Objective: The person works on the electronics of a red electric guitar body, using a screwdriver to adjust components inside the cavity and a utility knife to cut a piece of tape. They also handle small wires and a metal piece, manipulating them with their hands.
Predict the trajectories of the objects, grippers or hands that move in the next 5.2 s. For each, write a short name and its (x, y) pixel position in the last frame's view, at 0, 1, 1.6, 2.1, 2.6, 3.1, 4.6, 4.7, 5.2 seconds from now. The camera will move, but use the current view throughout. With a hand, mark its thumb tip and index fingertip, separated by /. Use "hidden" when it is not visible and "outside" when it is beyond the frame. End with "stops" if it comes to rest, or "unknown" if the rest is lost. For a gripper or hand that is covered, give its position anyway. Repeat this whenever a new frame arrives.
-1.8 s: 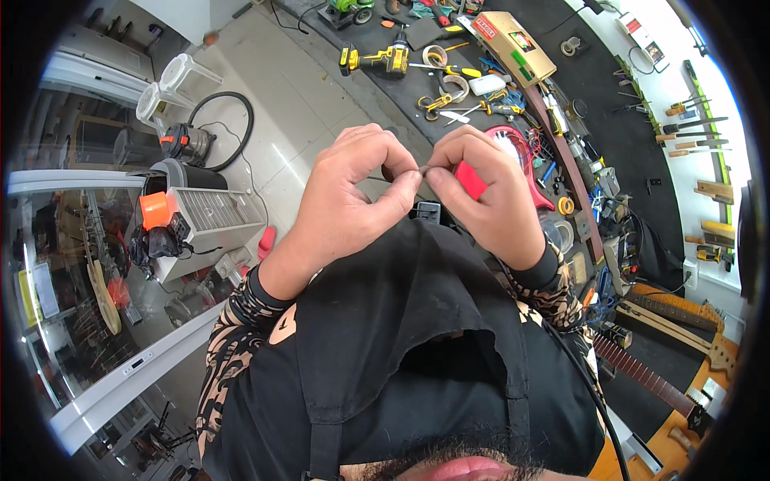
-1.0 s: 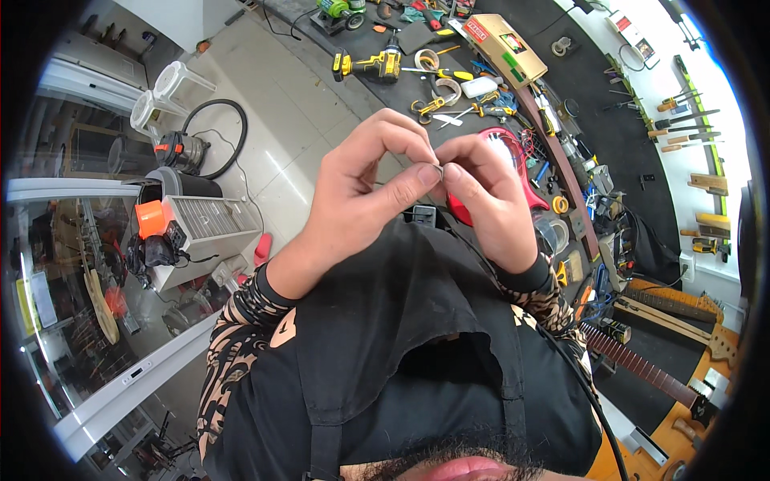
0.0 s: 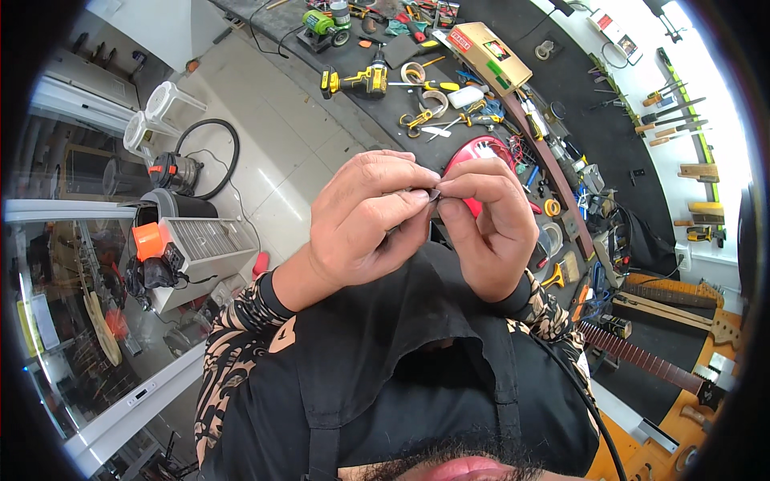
small piece of silver foil tape: (434, 192) (437, 189) (436, 190) (435, 188) (435, 190) (431, 171) (439, 170) (441, 170) (448, 172)
left hand: (427, 197)/(422, 192) (427, 192)/(425, 189) (430, 193)/(424, 192) (429, 192)/(422, 186) (425, 193)/(416, 163) (421, 178)/(415, 152) (432, 189)/(432, 167) (433, 190)/(434, 166) (439, 190)/(443, 169)
right hand: (437, 200)/(445, 187) (439, 201)/(451, 186) (438, 203)/(449, 188) (440, 202)/(450, 190) (454, 185)/(444, 183) (441, 187)/(450, 173) (445, 170)/(457, 156) (446, 172)/(458, 158) (456, 173)/(466, 166)

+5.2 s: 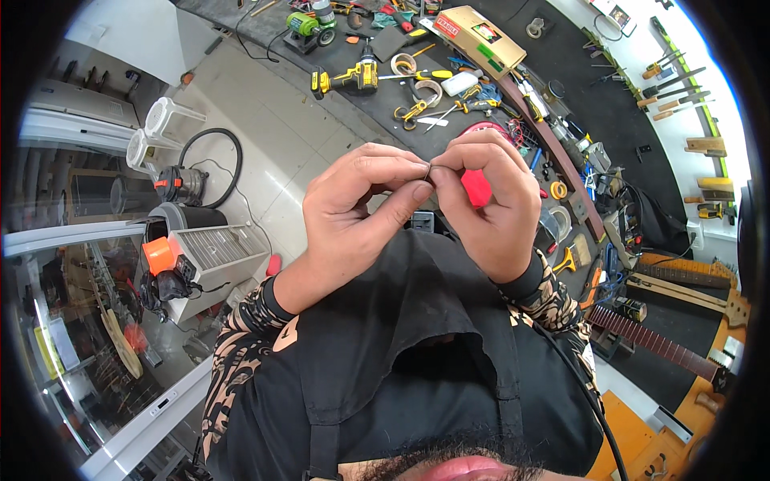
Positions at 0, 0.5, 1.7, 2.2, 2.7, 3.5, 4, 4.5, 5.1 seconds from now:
small piece of silver foil tape: (428, 171) (428, 172) (405, 179) (352, 143) (307, 143) (432, 120) (485, 146) (479, 147) (478, 144)
left hand: (422, 190)/(421, 169) (425, 189)/(421, 169) (385, 163)/(395, 162) (329, 140)/(342, 139) (287, 144)/(297, 142) (420, 114)/(424, 119) (478, 135)/(477, 138) (475, 145)/(473, 146) (476, 141)/(473, 146)
right hand: (438, 171)/(446, 163) (442, 173)/(449, 170) (425, 189)/(425, 189) (418, 197)/(417, 188) (381, 170)/(389, 164) (434, 134)/(443, 126) (493, 146)/(488, 150) (487, 146)/(483, 151) (487, 144)/(479, 152)

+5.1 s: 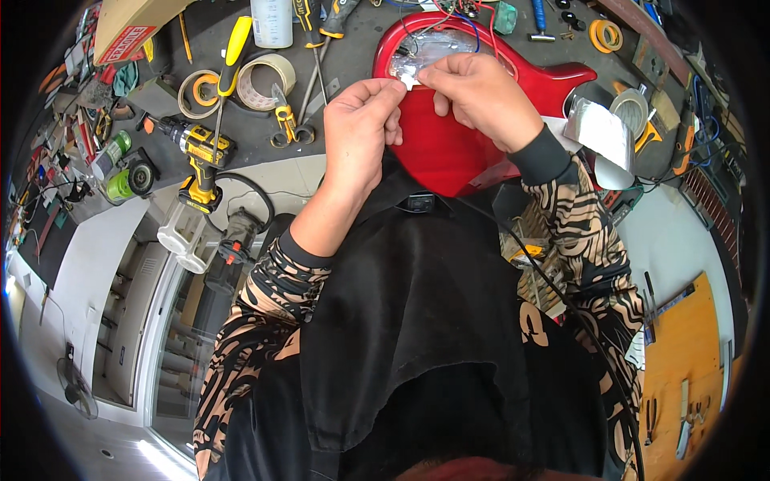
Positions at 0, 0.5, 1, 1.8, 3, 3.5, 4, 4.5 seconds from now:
small piece of silver foil tape: (408, 79) (402, 72) (401, 71) (405, 61) hidden hidden hidden hidden
left hand: (399, 83)/(403, 89) (394, 79)/(397, 85) (392, 77)/(393, 83) (366, 90)/(367, 96) (374, 87)/(374, 93) (379, 86)/(379, 90) stops
right hand: (421, 71)/(421, 84) (413, 71)/(411, 82) (409, 70)/(412, 84) (402, 65)/(420, 77) (410, 55)/(425, 55) (432, 54)/(436, 47) (439, 55)/(435, 46) (441, 54)/(436, 46)

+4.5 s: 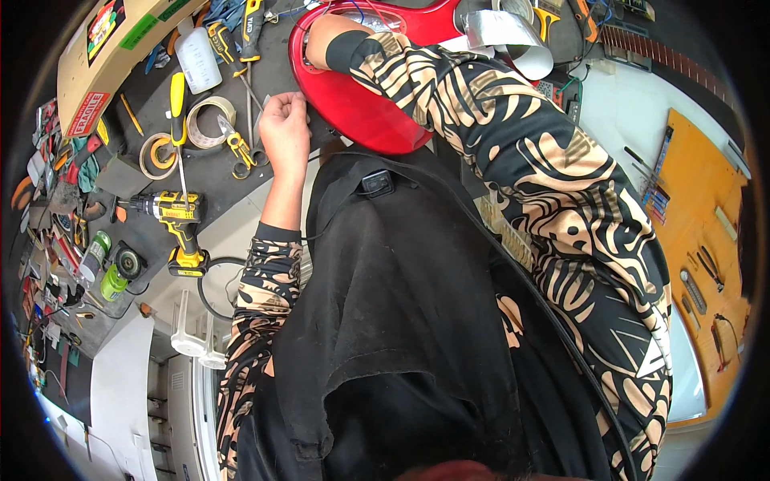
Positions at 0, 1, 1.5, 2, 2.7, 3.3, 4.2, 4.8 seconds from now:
left hand: (297, 93)/(302, 99) (300, 69)/(310, 73) (281, 85)/(294, 81) (300, 96)/(283, 83) (277, 108)/(265, 95) (276, 114)/(262, 100) (290, 116)/(266, 99) (296, 120)/(269, 103)
right hand: (340, 56)/(335, 53) (331, 44)/(337, 39) (325, 55)/(336, 48) (343, 53)/(319, 51) (322, 72)/(311, 66) (340, 72)/(297, 66) (358, 75)/(306, 72) (352, 79)/(307, 73)

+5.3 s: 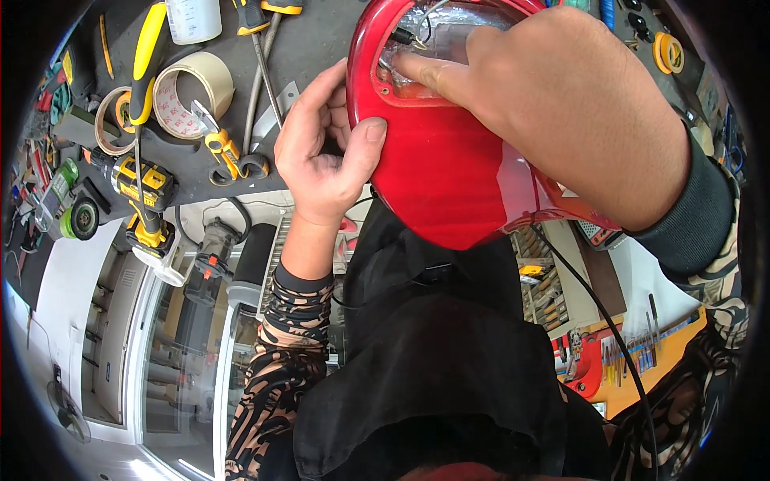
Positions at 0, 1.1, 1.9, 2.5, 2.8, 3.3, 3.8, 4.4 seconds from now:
left hand: (382, 120)/(338, 63) (385, 113)/(340, 60) (380, 102)/(345, 53) (367, 96)/(334, 50) (373, 95)/(340, 47) (373, 96)/(336, 49) (387, 101)/(340, 46) (385, 110)/(333, 52)
right hand: (522, 103)/(445, 43) (496, 97)/(405, 52) (506, 115)/(450, 51) (517, 141)/(461, 70) (516, 135)/(462, 64) (507, 121)/(456, 49) (520, 118)/(467, 44) (542, 118)/(479, 42)

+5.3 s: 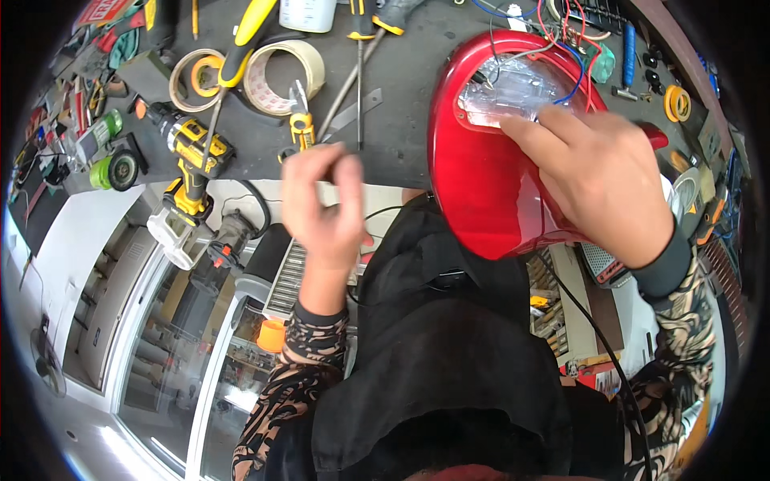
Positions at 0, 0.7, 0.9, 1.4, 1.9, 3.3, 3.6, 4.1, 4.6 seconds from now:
yellow and black scissors: (301, 123) (251, 136) (273, 89) (295, 59) stops
long yellow-handled screwdriver: (229, 75) (229, 75) (229, 75) (224, 77) (178, 108) (277, 41) stops
black and yellow screwdriver: (362, 34) (362, 34) (362, 34) (362, 34) (362, 34) outside outside (469, 16) (464, 11)
left hand: (365, 155)/(349, 135) (270, 147)/(242, 134) (266, 111)/(251, 83) (209, 119)/(202, 108) (194, 151)/(203, 151) (470, 62)/(464, 47) (475, 62)/(473, 58) (466, 60)/(469, 60) (481, 58)/(480, 54)
right hand: (555, 151)/(513, 114) (547, 175)/(541, 153) (557, 163)/(554, 143) (550, 163)/(547, 140) (540, 154)/(541, 125) (484, 157)/(503, 120) (485, 152)/(505, 117) (482, 147)/(507, 119) (480, 148)/(505, 120)

